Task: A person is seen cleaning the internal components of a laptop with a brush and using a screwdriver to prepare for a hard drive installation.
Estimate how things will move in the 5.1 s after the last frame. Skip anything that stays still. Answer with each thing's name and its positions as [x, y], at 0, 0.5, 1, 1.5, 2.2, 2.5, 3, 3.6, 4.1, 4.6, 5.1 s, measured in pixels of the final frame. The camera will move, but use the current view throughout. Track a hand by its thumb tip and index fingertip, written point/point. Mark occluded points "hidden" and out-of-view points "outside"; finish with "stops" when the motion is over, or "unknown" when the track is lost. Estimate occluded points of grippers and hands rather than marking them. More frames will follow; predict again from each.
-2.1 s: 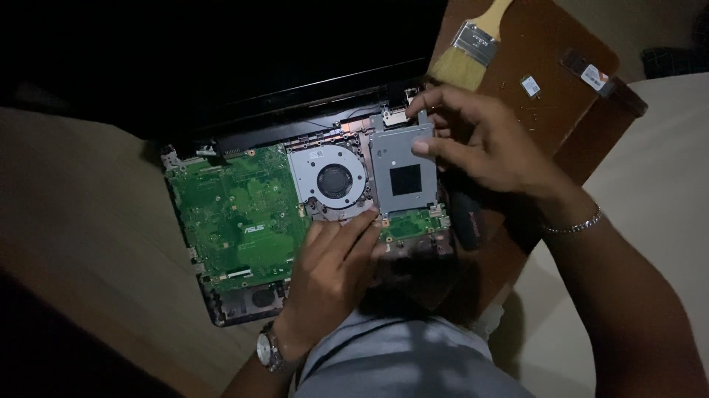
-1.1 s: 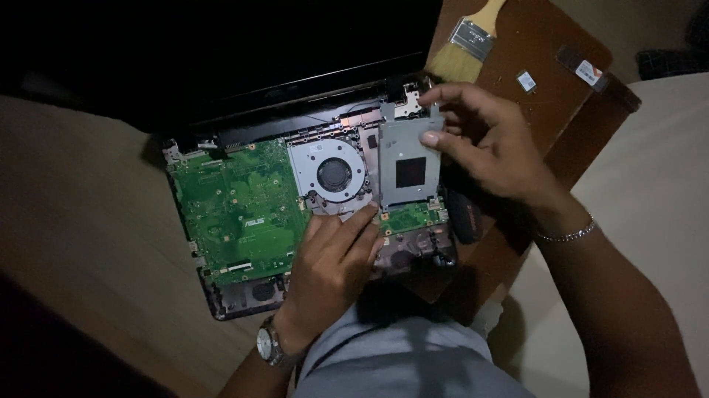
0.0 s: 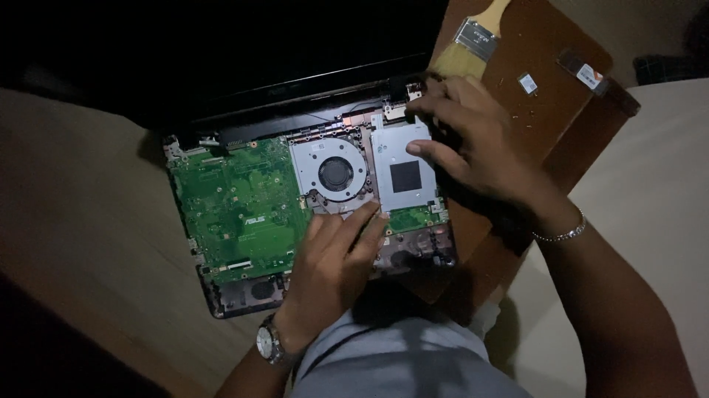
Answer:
left hand: [380, 241]/[382, 219] [378, 240]/[384, 214] [376, 238]/[384, 210] [378, 238]/[383, 214] [380, 239]/[384, 207] [378, 237]/[381, 210] [380, 240]/[383, 210] [378, 244]/[383, 208] stops
right hand: [413, 148]/[410, 107] [406, 143]/[410, 108] [407, 142]/[407, 103] [406, 142]/[405, 101] [403, 142]/[401, 114] [398, 152]/[401, 116] [399, 151]/[401, 116] [400, 152]/[400, 118] [400, 162]/[400, 121] [405, 171]/[402, 125] [411, 203]/[398, 156]

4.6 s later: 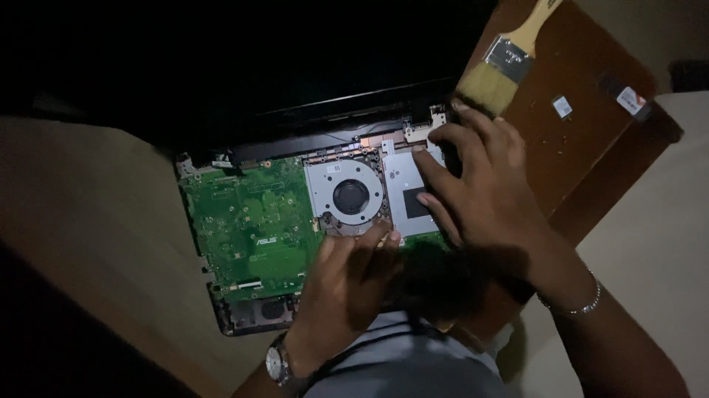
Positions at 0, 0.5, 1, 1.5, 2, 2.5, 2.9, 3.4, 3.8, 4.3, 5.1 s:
black and red screwdriver: hidden hidden hidden hidden hidden hidden hidden [485, 199] [479, 200] [480, 189] [485, 183]
left hand: [394, 265]/[399, 237] [396, 268]/[399, 235] [399, 267]/[397, 240] [400, 268]/[397, 244] [398, 268]/[397, 243] [389, 270]/[395, 237] [390, 272]/[398, 247] [425, 317]/[405, 263] [397, 308]/[410, 286] [437, 315]/[426, 289] [406, 248]/[435, 199]
right hand: [421, 197]/[420, 150] [426, 231]/[415, 182] [424, 230]/[419, 185] [423, 226]/[413, 185] [412, 197]/[404, 156] [417, 196]/[400, 158] [419, 183]/[417, 157] [486, 272]/[490, 259] [487, 263]/[510, 244] [478, 229]/[487, 210] [456, 220]/[464, 192]

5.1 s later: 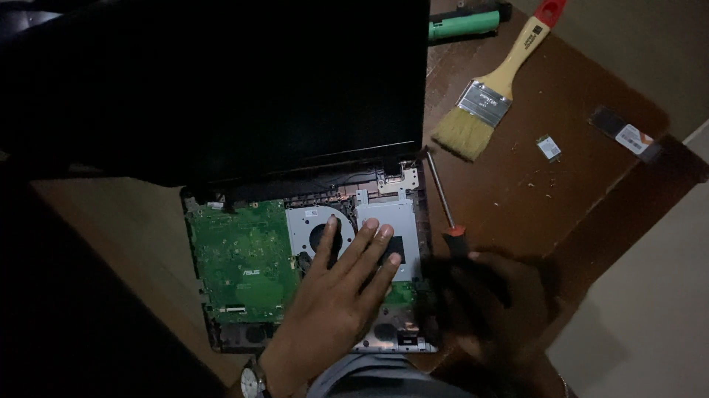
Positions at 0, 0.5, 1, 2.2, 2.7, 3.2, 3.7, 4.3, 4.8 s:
paintbrush with red-tipped wooden handle: [485, 102] [485, 102] [485, 102] [485, 102] [485, 102] [475, 85] [439, 253] [417, 217] [394, 271]
left hand: [378, 295]/[401, 254] [383, 322]/[382, 299] [345, 355]/[329, 323] [380, 335]/[363, 262] [369, 331]/[363, 262] [389, 320]/[379, 263] [392, 327]/[376, 259] [393, 317]/[375, 266] [389, 319]/[377, 264]
right hand: [425, 275]/[434, 248] [462, 287]/[470, 265] [450, 294]/[462, 272] [385, 302]/[389, 265] [424, 301]/[435, 271] [438, 100]/[495, 55] [434, 263]/[442, 227] [424, 226]/[412, 212] [410, 268]/[388, 246]

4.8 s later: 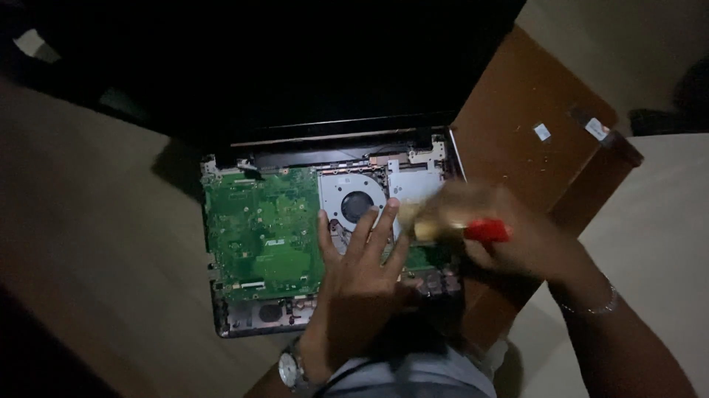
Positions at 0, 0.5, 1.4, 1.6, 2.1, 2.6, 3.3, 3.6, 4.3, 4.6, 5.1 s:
paintbrush with red-tipped wooden handle: [438, 227] [459, 199] [459, 212] [427, 293] [398, 270] [390, 241] [371, 187] [278, 192] [292, 174] [429, 196] [588, 288]
left hand: [423, 280]/[410, 229] [413, 278]/[396, 236] [407, 280]/[388, 236] [382, 286]/[365, 247] [358, 286]/[343, 256] [345, 281]/[336, 247] [238, 266]/[192, 244] [239, 265]/[211, 237] [237, 266]/[216, 238] [238, 267]/[209, 241] [349, 277]/[334, 247]
right hand: [454, 222]/[431, 204] [457, 226]/[440, 200] [419, 242]/[415, 218] [423, 299]/[404, 268] [405, 265]/[395, 234] [409, 260]/[394, 239] [401, 212]/[380, 171] [306, 192]/[286, 177] [344, 177]/[321, 160] [455, 203]/[453, 185] [569, 292]/[597, 246]

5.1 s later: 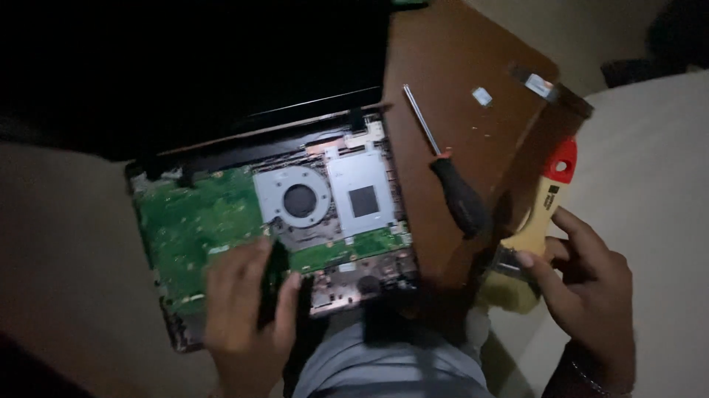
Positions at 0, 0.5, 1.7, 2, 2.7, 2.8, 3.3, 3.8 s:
paintbrush with red-tipped wooden handle: [523, 249] [503, 234] [477, 230] stops
small wireless card with white label: [482, 96] [482, 96] [485, 92] [483, 90] [483, 123] [473, 140] [422, 242] [384, 265]
left hand: [290, 274]/[266, 245] [386, 268]/[375, 242] [337, 269]/[331, 261] [320, 271]/[312, 265] [289, 265]/[284, 259] [287, 263]/[282, 257] [338, 262]/[330, 254] [371, 273]/[367, 250]
right hand: [520, 255]/[543, 204] [479, 243]/[508, 207] [499, 100]/[498, 96] [485, 98]/[491, 92] [481, 125]/[493, 122] [472, 147]/[484, 140] [424, 251]/[423, 241] [397, 270]/[388, 261]

